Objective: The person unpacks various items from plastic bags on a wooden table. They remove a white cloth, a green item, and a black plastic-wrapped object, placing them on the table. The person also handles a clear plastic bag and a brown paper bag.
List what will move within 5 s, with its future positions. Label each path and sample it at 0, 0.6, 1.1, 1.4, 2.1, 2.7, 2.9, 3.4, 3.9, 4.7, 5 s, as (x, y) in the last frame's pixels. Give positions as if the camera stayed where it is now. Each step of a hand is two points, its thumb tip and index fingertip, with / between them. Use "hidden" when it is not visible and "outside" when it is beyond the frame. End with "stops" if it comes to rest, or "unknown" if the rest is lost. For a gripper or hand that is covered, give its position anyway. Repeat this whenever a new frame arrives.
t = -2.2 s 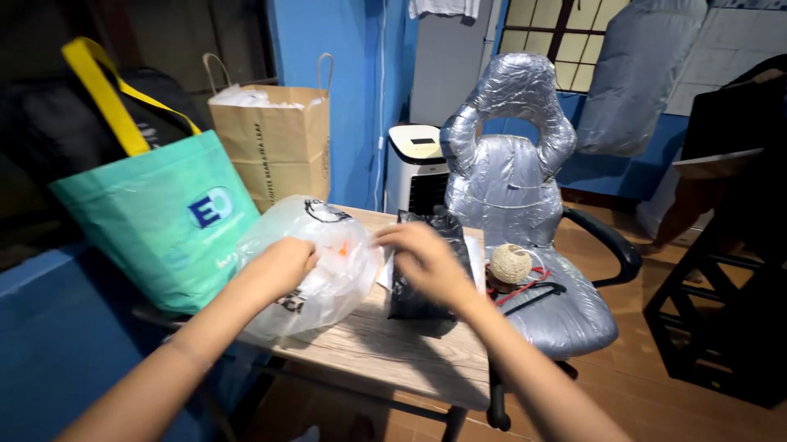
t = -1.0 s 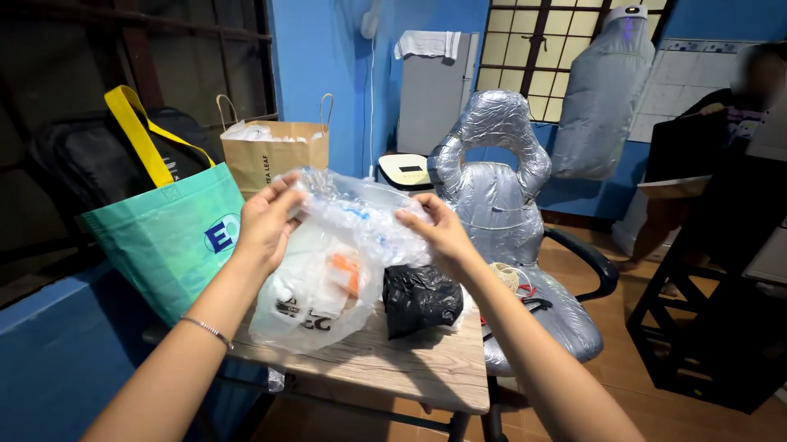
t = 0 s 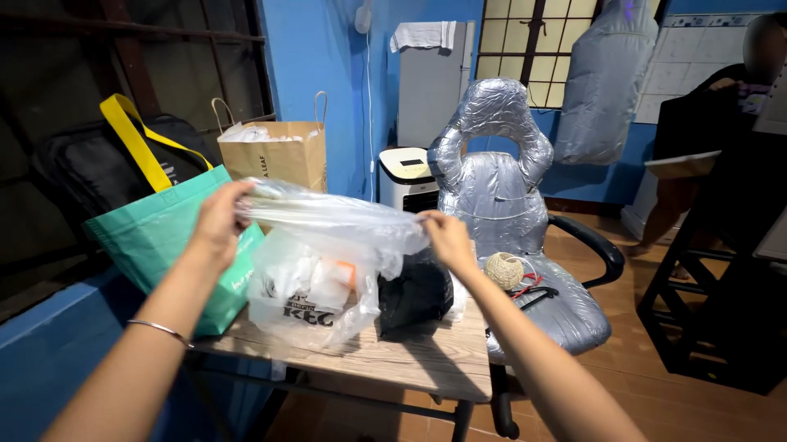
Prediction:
clear plastic bag with blue print: (334, 221) (333, 198) (327, 342) (342, 322) (352, 239) (357, 252) (340, 255) (339, 248) (366, 238) (358, 244) (356, 264)
left hand: (250, 183)/(248, 192) (209, 182)/(206, 165) (312, 300)/(319, 260) (326, 310)/(316, 296) (279, 229)/(308, 208) (243, 244)/(255, 239) (221, 232)/(237, 223) (225, 216)/(220, 197) (357, 206)/(352, 166) (303, 237)/(322, 206) (294, 247)/(321, 208)
right hand: (422, 219)/(416, 218) (443, 188)/(442, 174) (402, 343)/(389, 323) (409, 305)/(398, 291) (435, 226)/(430, 206) (464, 259)/(438, 263) (455, 282)/(436, 277) (431, 225)/(435, 193) (409, 171)/(437, 112) (408, 235)/(390, 222) (415, 233)/(418, 243)

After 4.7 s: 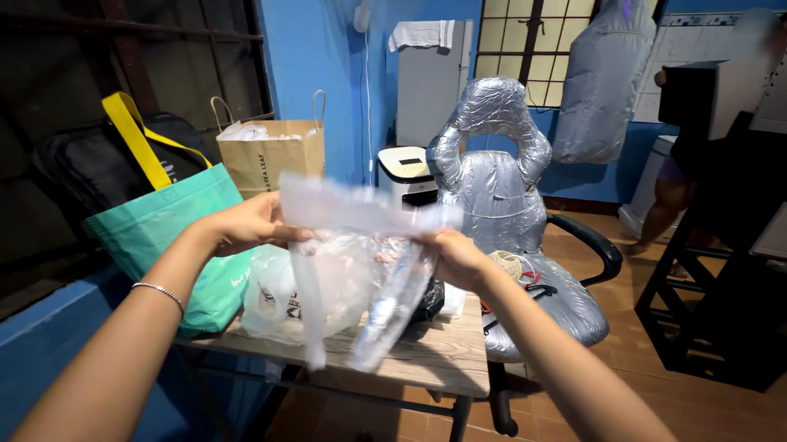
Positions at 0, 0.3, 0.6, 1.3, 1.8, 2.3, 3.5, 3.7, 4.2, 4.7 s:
clear plastic bag with blue print: (363, 246) (355, 264) (343, 266) (362, 265) (355, 277) (360, 234) (439, 261) (429, 268) (426, 275) (426, 275)
left hand: (308, 239)/(327, 208) (299, 249)/(326, 210) (294, 232)/(315, 221) (333, 231)/(349, 210) (364, 230)/(389, 248) (336, 200)/(349, 217) (430, 271)/(427, 247) (429, 271)/(423, 250) stops
right hand: (412, 237)/(394, 224) (419, 235)/(422, 244) (419, 248)/(406, 221) (379, 277)/(381, 233) (377, 270)/(369, 256) (409, 235)/(416, 202) (426, 263)/(426, 247) (431, 268)/(432, 253) (425, 268)/(429, 254) (424, 273)/(428, 253)

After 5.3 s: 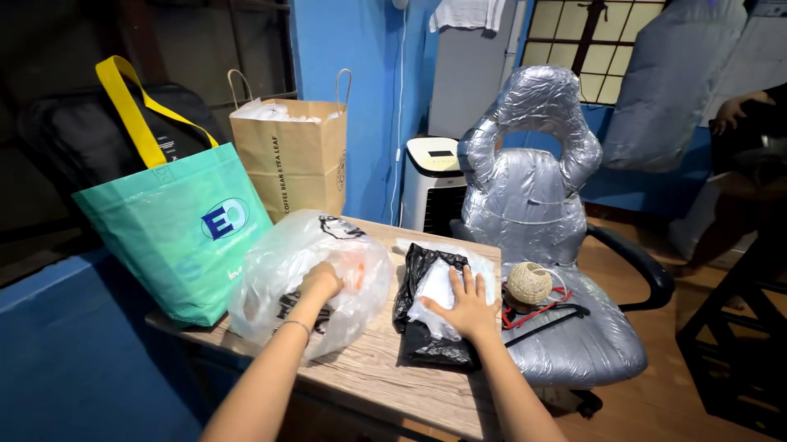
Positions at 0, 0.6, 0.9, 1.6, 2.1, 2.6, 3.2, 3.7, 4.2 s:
translucent KFC plastic bag: (310, 280) (295, 302) (304, 300) (315, 276) stops
orange and white plastic pouch: (348, 270) (297, 257) (304, 230) (349, 168) (450, 286) (443, 285) (435, 299) stops
left hand: (348, 280)/(329, 274) (303, 226)/(296, 212) (294, 180)/(298, 155) (337, 115)/(333, 99) (443, 254)/(446, 247) (456, 285)/(448, 261) (427, 273)/(428, 268) (325, 277)/(317, 238) (328, 226)/(329, 206)
right hand: (423, 306)/(454, 270) (424, 304)/(456, 267) (426, 304)/(458, 267) (427, 301)/(460, 264) (434, 308)/(478, 267) (472, 296)/(463, 272) (424, 297)/(430, 271) unknown

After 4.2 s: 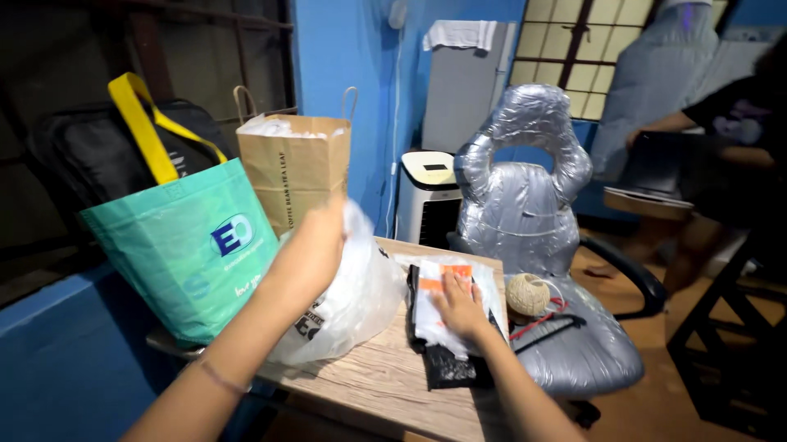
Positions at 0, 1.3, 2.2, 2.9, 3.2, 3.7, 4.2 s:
thin white plastic bag: hidden (444, 294) (407, 253) (389, 286) (402, 279) (418, 249) (409, 260)
left hand: (341, 239)/(340, 220) (405, 241)/(407, 243) (364, 211)/(361, 209) (369, 209)/(356, 208) (366, 206)/(354, 204) (369, 231)/(340, 194) (378, 249)/(374, 238)
right hand: (434, 297)/(444, 272) (488, 246)/(479, 244) (479, 226)/(469, 227) (458, 223)/(426, 248) (454, 224)/(446, 226) (453, 254)/(448, 252) (458, 273)/(453, 243)

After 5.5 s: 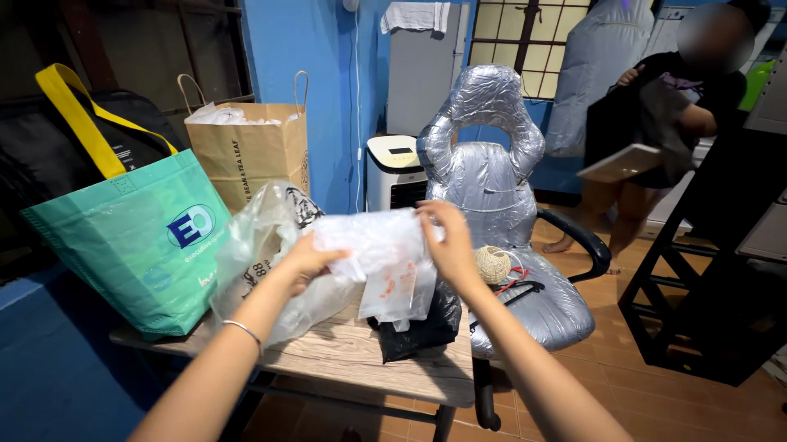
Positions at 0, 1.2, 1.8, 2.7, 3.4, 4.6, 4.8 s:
thin white plastic bag: (371, 243) (416, 239) (378, 262) (303, 357) stops
small crumpled translucent plastic bag: hidden hidden hidden hidden (350, 221) (305, 235) (322, 245)
left hand: (349, 254)/(347, 236) (396, 275)/(403, 266) (380, 312)/(374, 303) (278, 237)/(265, 225) (333, 222)/(321, 212) (324, 256)/(336, 256) (314, 262)/(332, 265)
right hand: (422, 222)/(423, 212) (479, 214)/(466, 201) (381, 292)/(378, 266) (390, 291)/(393, 256) (388, 227)/(389, 209) (388, 257)/(392, 238) (361, 293)/(355, 268)

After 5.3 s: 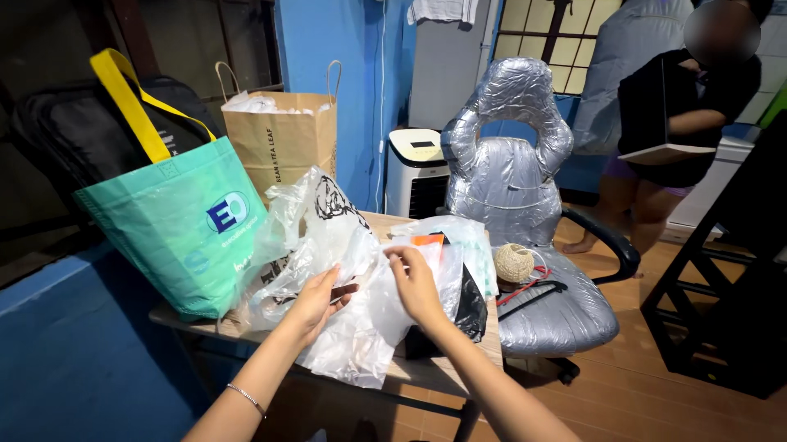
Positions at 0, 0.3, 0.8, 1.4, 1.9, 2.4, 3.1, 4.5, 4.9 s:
translucent KFC plastic bag: (301, 248) (301, 248) (301, 248) (301, 248) (301, 248) (301, 248) (301, 248) (301, 254) (323, 251)
small crumpled translucent plastic bag: (366, 268) (377, 267) (399, 264) (391, 251) (405, 261) (410, 264) (401, 270) (352, 256) hidden
left hand: (337, 269)/(350, 273) (356, 275)/(369, 281) (400, 289)/(393, 263) (362, 256)/(362, 246) (373, 266)/(379, 243) (389, 279)/(373, 251) (383, 277)/(387, 258) (333, 267)/(336, 258) (350, 240)/(349, 227)
right hand: (388, 261)/(384, 252) (376, 274)/(384, 259) (398, 264)/(407, 256) (419, 265)/(419, 262) (425, 249)/(416, 255) (438, 242)/(431, 256) (406, 249)/(402, 230) (350, 273)/(358, 263) (355, 301)/(375, 299)

